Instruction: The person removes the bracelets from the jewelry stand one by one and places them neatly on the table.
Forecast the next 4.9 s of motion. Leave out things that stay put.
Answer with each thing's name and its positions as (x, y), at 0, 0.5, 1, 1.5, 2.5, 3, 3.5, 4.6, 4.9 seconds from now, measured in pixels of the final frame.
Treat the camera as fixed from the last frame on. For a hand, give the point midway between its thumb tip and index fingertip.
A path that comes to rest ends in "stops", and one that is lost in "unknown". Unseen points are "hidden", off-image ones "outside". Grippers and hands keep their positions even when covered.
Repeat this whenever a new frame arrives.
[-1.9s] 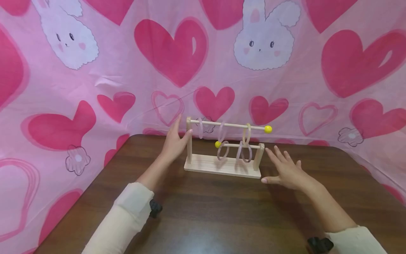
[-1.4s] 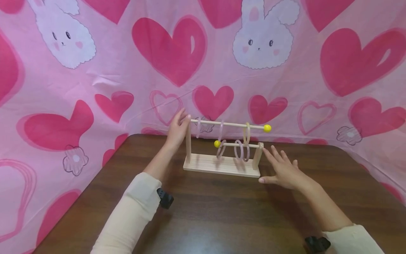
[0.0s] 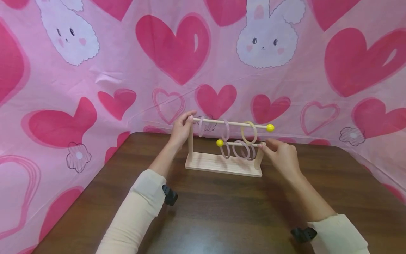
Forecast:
yellow bangle: (249, 133) (249, 133) (249, 133) (250, 132) (248, 131) (251, 129) (256, 127) (272, 128) (275, 129)
right hand: (263, 143) (257, 138) (252, 138) (250, 136) (254, 136) (255, 134) (260, 133) (274, 134) (278, 134)

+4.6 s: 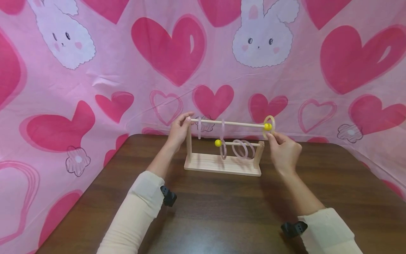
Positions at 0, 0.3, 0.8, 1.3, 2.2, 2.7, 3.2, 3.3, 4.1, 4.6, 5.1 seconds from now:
yellow bangle: (269, 127) (272, 128) (280, 125) (268, 125) (246, 136) (232, 147) (222, 157) (221, 159) (212, 171) (207, 187) (209, 200)
right hand: (272, 132) (275, 133) (283, 132) (276, 131) (256, 139) (243, 147) (232, 157) (231, 159) (222, 172) (217, 185) (218, 196)

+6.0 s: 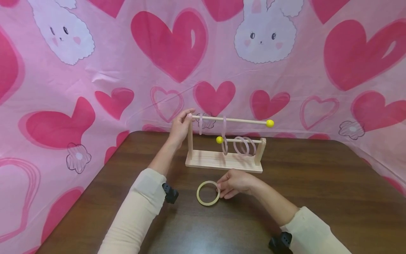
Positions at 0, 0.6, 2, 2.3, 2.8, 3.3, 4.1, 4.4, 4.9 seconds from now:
translucent lilac bangle: (224, 127) (224, 127) (224, 127) (224, 127) (224, 127) (225, 126) (225, 126) (224, 123) (231, 121)
right hand: (217, 189) (217, 183) (230, 138) (228, 135) (226, 131) (228, 130) (229, 129) (231, 128) (235, 125)

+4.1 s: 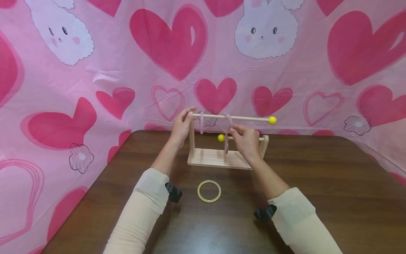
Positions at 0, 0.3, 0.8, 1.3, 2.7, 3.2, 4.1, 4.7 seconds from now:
translucent lilac bangle: (226, 123) (225, 121) (233, 119) (237, 118) (255, 119) (260, 120) (269, 121) (263, 135)
right hand: (231, 126) (232, 125) (237, 123) (241, 123) (259, 124) (264, 125) (274, 126) (269, 132)

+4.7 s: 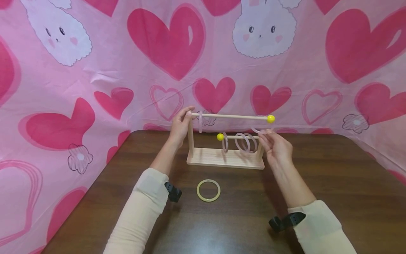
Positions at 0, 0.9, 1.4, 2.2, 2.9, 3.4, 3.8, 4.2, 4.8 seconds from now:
translucent lilac bangle: (261, 134) (244, 136) (242, 145) (237, 168) (236, 181) (236, 185) stops
right hand: (268, 130) (255, 139) (253, 147) (248, 164) (246, 176) (244, 180) (244, 181) stops

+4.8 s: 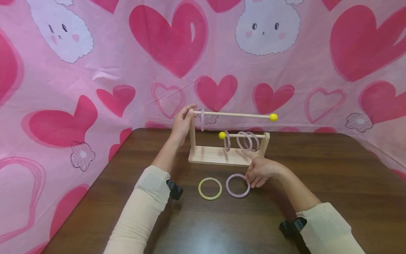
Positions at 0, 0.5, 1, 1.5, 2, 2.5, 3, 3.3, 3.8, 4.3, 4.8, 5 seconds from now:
right hand: (249, 181) (246, 177) (240, 158) (233, 143) (222, 134) (213, 132) (208, 123) (204, 122) (204, 122) (203, 122) (205, 120) (206, 120)

